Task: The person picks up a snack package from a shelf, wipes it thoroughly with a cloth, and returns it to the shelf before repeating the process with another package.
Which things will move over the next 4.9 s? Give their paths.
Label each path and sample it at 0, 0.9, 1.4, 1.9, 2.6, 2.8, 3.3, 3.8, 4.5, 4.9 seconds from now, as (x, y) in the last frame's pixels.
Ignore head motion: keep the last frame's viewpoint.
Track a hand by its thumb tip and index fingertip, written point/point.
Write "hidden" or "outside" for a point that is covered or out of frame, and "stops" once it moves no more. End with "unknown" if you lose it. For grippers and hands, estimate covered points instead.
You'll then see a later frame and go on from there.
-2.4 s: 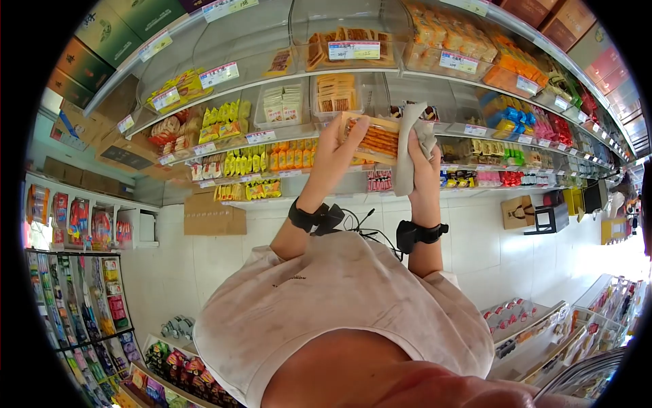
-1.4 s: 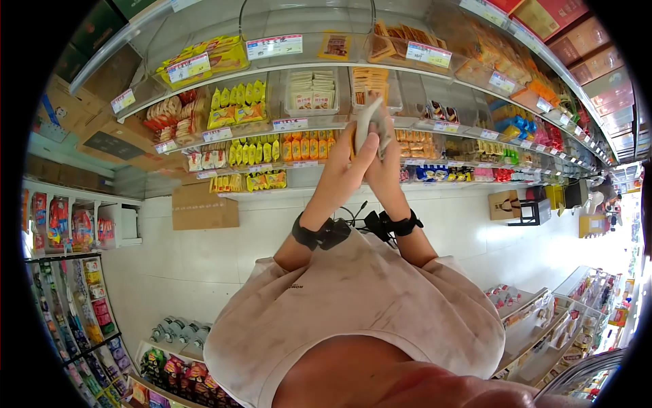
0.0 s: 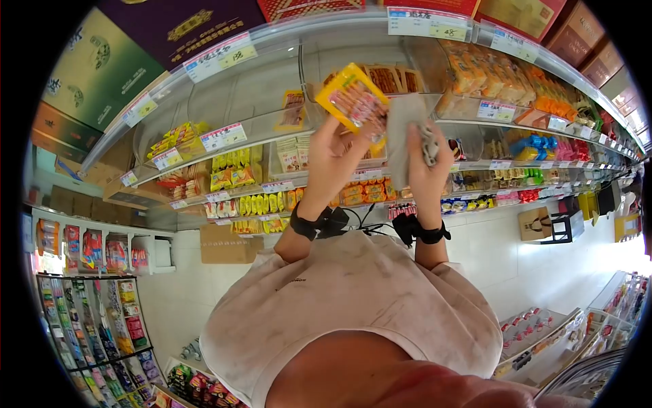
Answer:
grey cleaning cloth: (407, 138) (418, 86) (373, 99) (400, 147) (368, 134) (361, 134) (373, 141) (396, 157) (354, 184) (309, 178)
yellow snack stick packet: (354, 101) (350, 67) (356, 76) (359, 80) (359, 80) (359, 80) (359, 80) (359, 80) hidden hidden
yellow snack stick packet: hidden hidden hidden hidden hidden hidden (348, 134) (356, 147) (325, 185) (339, 191)
left hand: (371, 130)/(366, 109) (353, 84)/(351, 66) (352, 112)/(353, 94) (356, 156)/(359, 157) (353, 141)/(354, 140) (354, 144)/(354, 145) (359, 144)/(359, 141) (341, 146)/(343, 143) (306, 188)/(311, 185) (287, 188)/(316, 169)
right hand: (412, 130)/(415, 126) (410, 82)/(413, 66) (375, 106)/(376, 81) (397, 137)/(401, 121) (362, 126)/(368, 123) (358, 139)/(364, 128) (369, 137)/(374, 130) (408, 147)/(403, 144) (348, 188)/(348, 182) (309, 207)/(318, 182)

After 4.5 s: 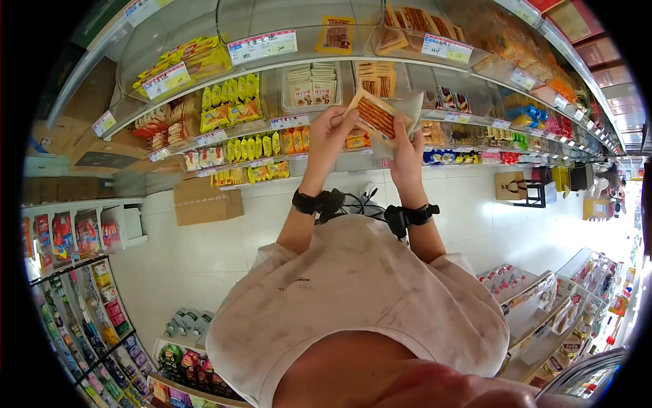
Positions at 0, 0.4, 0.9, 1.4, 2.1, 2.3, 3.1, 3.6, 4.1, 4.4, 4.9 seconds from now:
grey cleaning cloth: (405, 117) (378, 100) (453, 109) (486, 136) (508, 151) (510, 154) (451, 147) (492, 121) (517, 152) (524, 156) (493, 147)
yellow snack stick packet: (375, 114) (400, 120) (437, 131) (450, 123) (466, 135) (473, 142) (463, 125) (473, 154) (493, 154) (503, 159) (487, 166)
left hand: (356, 115)/(356, 113) (361, 107)/(378, 94) (445, 132)/(443, 121) (448, 119)/(441, 112) (458, 133)/(452, 116) (465, 141)/(461, 126) (434, 111)/(454, 111) (490, 161)/(487, 133) (497, 156)/(491, 145) (507, 156)/(501, 149) (496, 151)/(490, 145)
right hand: (401, 120)/(395, 115) (378, 132)/(385, 107) (457, 110)/(444, 106) (511, 136)/(495, 118) (519, 156)/(509, 135) (522, 160)/(512, 139) (449, 181)/(461, 148) (494, 137)/(496, 118) (514, 152)/(506, 142) (525, 159)/(515, 155) (495, 153)/(488, 146)

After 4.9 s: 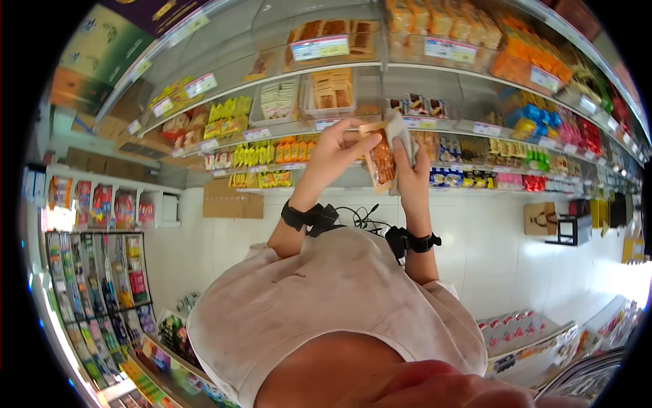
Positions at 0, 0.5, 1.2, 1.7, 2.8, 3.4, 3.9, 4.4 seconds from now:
grey cleaning cloth: (399, 138) (341, 129) (236, 146) (242, 140) (247, 143) (193, 106) (213, 67) (256, 69)
yellow snack stick packet: (380, 158) (329, 163) (246, 176) (227, 132) (237, 155) (187, 83) (229, 33) (262, 63)
left hand: (374, 136)/(373, 132) (313, 155)/(317, 157) (228, 164)/(235, 159) (198, 143)/(211, 134) (213, 161)/(224, 157) (186, 101)/(169, 80) (221, 39)/(227, 32) (257, 48)/(258, 51)
right hand: (396, 142)/(397, 138) (334, 135)/(348, 123) (232, 152)/(239, 145) (233, 140)/(241, 138) (237, 139)/(246, 136) (202, 119)/(186, 96) (219, 77)/(215, 63) (248, 66)/(257, 66)

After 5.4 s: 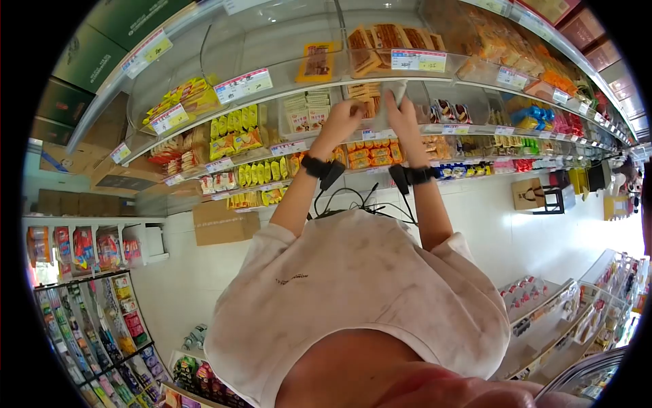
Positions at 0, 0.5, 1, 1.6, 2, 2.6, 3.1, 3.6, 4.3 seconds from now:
grey cleaning cloth: (397, 94) (373, 93) (403, 93) (380, 114) (346, 128) (324, 141) (397, 159) (436, 184) (442, 181)
yellow snack stick packet: hidden hidden (376, 104) (353, 118) (310, 136) (305, 164) (347, 158) (377, 160) (391, 161)
left hand: (362, 108)/(363, 108) (367, 102)/(367, 103) (375, 100)/(373, 93) (339, 106)/(337, 105) (294, 140)/(282, 129) (304, 164)/(317, 147) (341, 154)/(345, 148) (363, 157)/(365, 150) (382, 163)/(384, 157)
right hand: (386, 93)/(386, 99) (371, 100)/(374, 94) (396, 88)/(400, 85) (376, 106)/(371, 109) (330, 136)/(335, 133) (312, 149)/(314, 129) (396, 154)/(386, 141) (446, 179)/(431, 153) (440, 179)/(434, 155)

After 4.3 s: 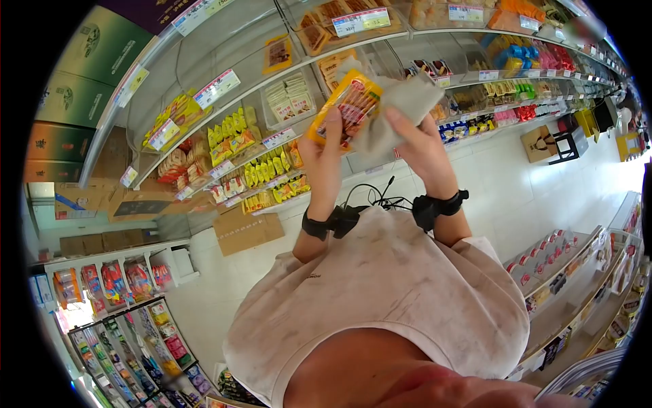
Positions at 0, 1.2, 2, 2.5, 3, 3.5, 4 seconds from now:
grey cleaning cloth: (399, 114) (409, 116) (453, 125) (455, 127) (419, 117) (399, 123) (334, 136)
yellow snack stick packet: (346, 110) (377, 121) (410, 104) (428, 117) (393, 131) (370, 124) (310, 126)
left hand: (334, 112)/(341, 110) (365, 108)/(376, 114) (402, 100)/(392, 89) (429, 104)/(419, 95) (403, 126)/(403, 121) (357, 123)/(355, 114) (297, 131)/(314, 128)
right hand: (394, 111)/(385, 93) (400, 103)/(399, 88) (444, 116)/(435, 109) (443, 121)/(435, 118) (410, 114)/(407, 87) (375, 118)/(374, 114) (329, 139)/(317, 109)

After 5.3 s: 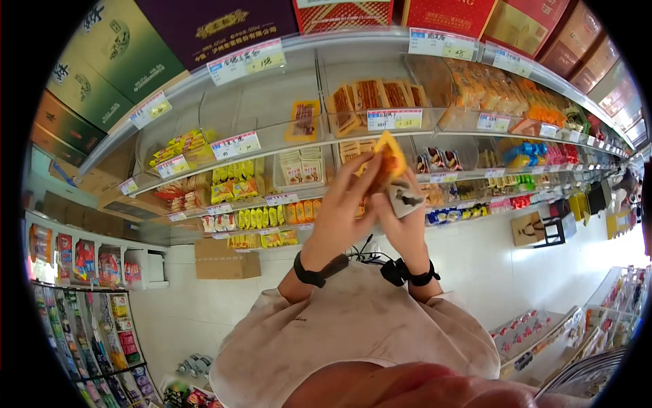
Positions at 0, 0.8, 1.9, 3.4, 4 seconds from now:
grey cleaning cloth: (404, 198) (438, 124) (334, 194) (461, 228) (477, 239)
yellow snack stick packet: (385, 163) (427, 80) hidden hidden hidden
left hand: (374, 193)/(376, 161) (410, 99)/(413, 82) (305, 178)/(299, 166) (448, 226)/(449, 219) (482, 232)/(474, 215)
right hand: (388, 180)/(387, 170) (430, 122)/(431, 97) (363, 190)/(360, 180) (452, 258)/(466, 234) (487, 267)/(493, 252)

